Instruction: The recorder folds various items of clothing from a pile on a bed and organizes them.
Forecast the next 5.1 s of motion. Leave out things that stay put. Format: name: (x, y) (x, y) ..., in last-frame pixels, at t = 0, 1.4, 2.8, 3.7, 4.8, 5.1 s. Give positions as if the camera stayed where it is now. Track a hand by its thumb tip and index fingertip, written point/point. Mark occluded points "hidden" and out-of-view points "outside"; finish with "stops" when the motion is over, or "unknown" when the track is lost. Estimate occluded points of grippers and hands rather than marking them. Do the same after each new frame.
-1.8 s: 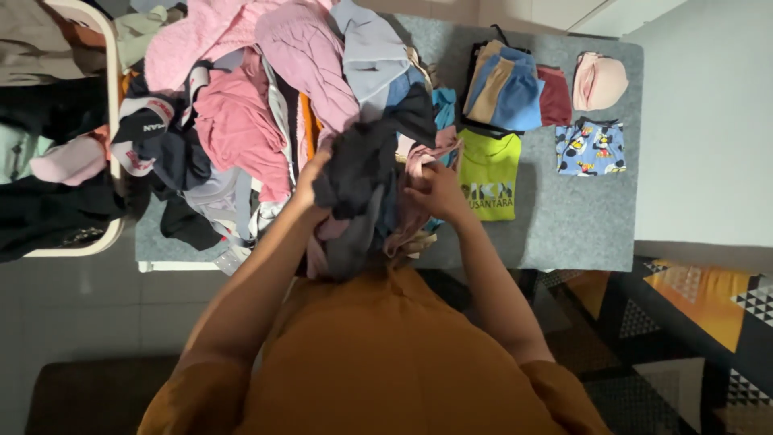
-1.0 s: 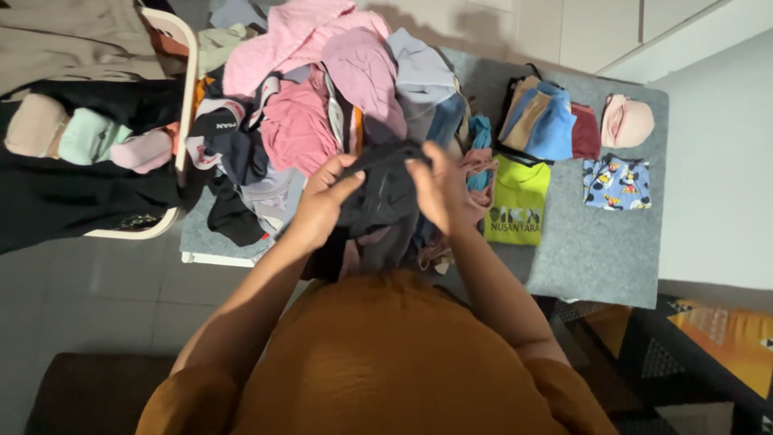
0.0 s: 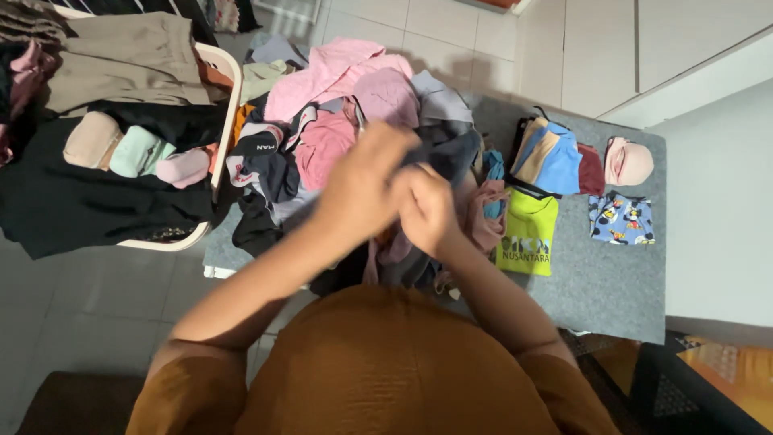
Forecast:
black shorts: (440, 163) (404, 183) (352, 152) (377, 125) (399, 153) (425, 154)
left hand: (409, 173)/(413, 144) (323, 165)/(326, 168) (247, 116)/(254, 121) (333, 101)/(313, 85) (337, 127)/(320, 112) (333, 135)/(339, 121)
right hand: (400, 195)/(394, 187) (507, 173)/(506, 167) (503, 162)/(513, 157) (487, 126)/(471, 114) (501, 171)/(492, 168) (498, 186)/(518, 164)

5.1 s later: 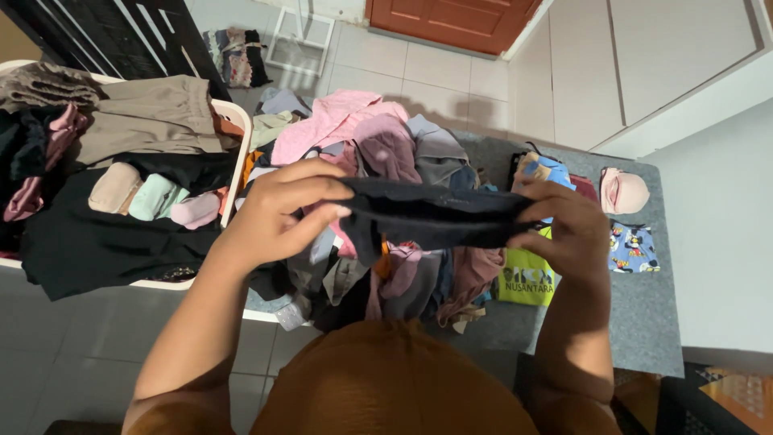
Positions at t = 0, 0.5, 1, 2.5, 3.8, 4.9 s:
black shorts: (429, 217) (401, 249) (415, 251) (371, 215) (391, 207) (363, 217)
left hand: (338, 207)/(343, 193) (358, 175)/(347, 173) (404, 239)/(406, 213) (310, 267)/(307, 255) (341, 240)/(342, 243) (333, 217)/(324, 220)
right hand: (503, 242)/(522, 220) (484, 184)/(496, 178) (417, 220)/(434, 180) (472, 220)/(466, 218) (450, 196)/(466, 190) (392, 217)/(380, 212)

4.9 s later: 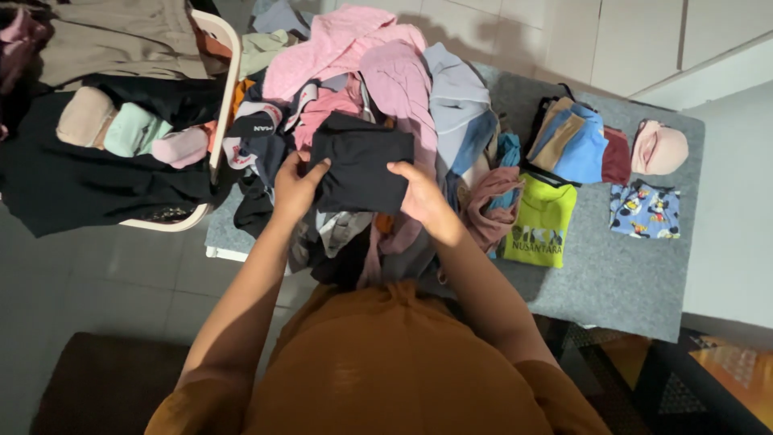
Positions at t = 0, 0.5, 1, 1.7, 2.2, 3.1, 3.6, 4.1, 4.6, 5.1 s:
black shorts: (360, 166) (479, 185) (580, 242) (570, 137) (570, 141) (574, 128) stops
dusty pink underwear: (493, 208) (493, 208) (493, 208) (493, 208) (493, 208) (491, 214) (465, 195) (427, 191) (411, 196) (454, 164)
left hand: (326, 161)/(317, 163) (400, 162)/(398, 148) (580, 194)/(586, 168) (559, 146)/(550, 137) (552, 147)/(534, 125) (468, 199)/(469, 184) (414, 178)/(422, 180) (381, 164)/(379, 148) (385, 160)/(384, 156) (351, 122)/(347, 116)
right hand: (392, 166)/(380, 158) (518, 197)/(493, 180) (588, 236)/(569, 223) (586, 168)/(596, 142) (573, 174)/(599, 160) (509, 191)/(513, 193) (427, 234)/(422, 223) (412, 214)/(409, 203) (414, 228)/(419, 219) (530, 164)/(543, 162)

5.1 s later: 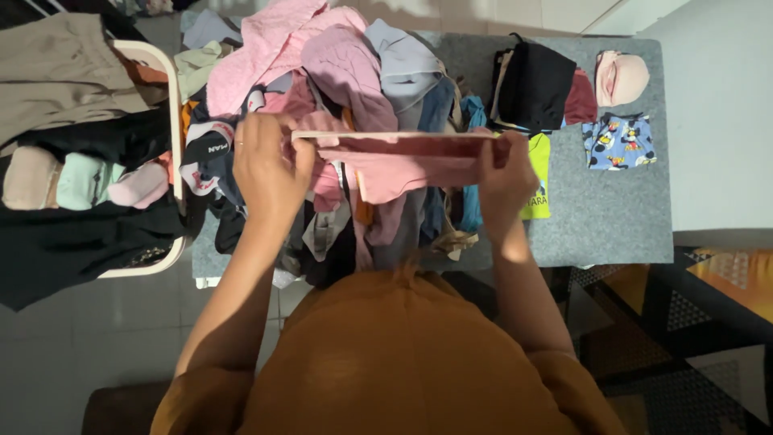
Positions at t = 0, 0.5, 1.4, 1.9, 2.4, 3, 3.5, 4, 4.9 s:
dusty pink underwear: (396, 166) (384, 172) (374, 169) (355, 188) (350, 200) (347, 201) (353, 209) (393, 100) (378, 184)
left hand: (299, 136)/(292, 131) (273, 150)/(269, 149) (241, 157)/(233, 150) (245, 118)/(244, 104) (273, 238)/(278, 230) (358, 221)/(379, 232) (353, 224)/(359, 209) (360, 131)/(361, 107) (361, 230)/(357, 228)
right hand: (490, 139)/(502, 134) (510, 147)/(506, 142) (519, 178)/(525, 172) (476, 132)/(478, 121) (460, 214)/(457, 207) (355, 180)/(353, 162) (384, 192)/(379, 184) (447, 122)/(452, 96) (409, 220)/(413, 231)

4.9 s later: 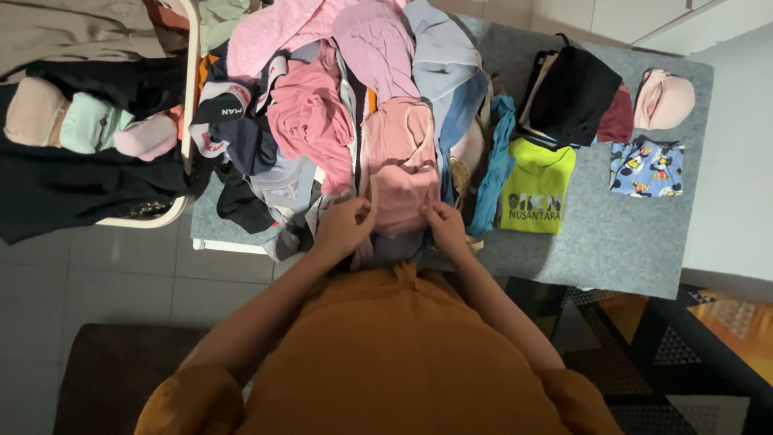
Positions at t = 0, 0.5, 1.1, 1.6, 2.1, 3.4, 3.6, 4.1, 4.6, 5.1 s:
dusty pink underwear: (400, 167) (403, 160) (407, 135) (438, 153) (567, 240) (654, 122) stops
bright blue underwear: (494, 166) (494, 166) (494, 166) (494, 166) (494, 166) (494, 166) (494, 166) (661, 214) (659, 231) (717, 247)
left hand: (374, 212)/(370, 209) (377, 217)/(398, 192) (386, 130)/(367, 128) (400, 146)/(393, 133) (562, 227)/(564, 217) (493, 191)/(490, 189) (488, 197)/(485, 185) (489, 203)/(479, 195) (480, 203)/(501, 188) (487, 184)/(496, 169)
right hand: (423, 208)/(425, 219) (425, 219)/(419, 193) (426, 112)/(431, 119) (447, 157)/(445, 150) (554, 246)/(541, 219) (573, 169)/(568, 164) (516, 180)/(513, 166) (510, 188)/(509, 177) (511, 184)/(509, 178) (587, 153)/(596, 144)

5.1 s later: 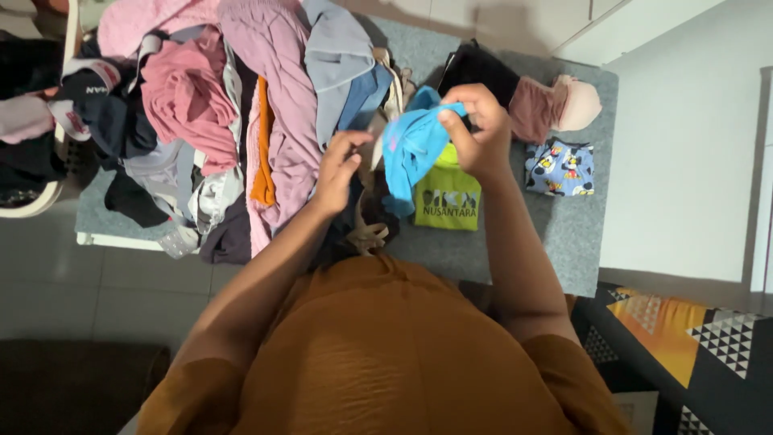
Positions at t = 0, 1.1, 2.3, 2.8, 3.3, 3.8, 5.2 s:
bright blue underwear: (413, 147) (331, 180) (294, 135) (282, 145) (262, 149) (257, 152) (277, 230)
left hand: (364, 160)/(375, 144) (313, 197)/(311, 199) (222, 154)/(211, 156) (198, 142)/(189, 144) (169, 162)/(164, 168) (57, 210)/(52, 207) (64, 261)/(58, 256)
right hand: (440, 116)/(447, 105) (350, 159)/(348, 160) (341, 72)/(348, 70) (293, 125)/(306, 112) (296, 125)/(330, 116) (406, 102)/(407, 93) (465, 181)/(453, 170)

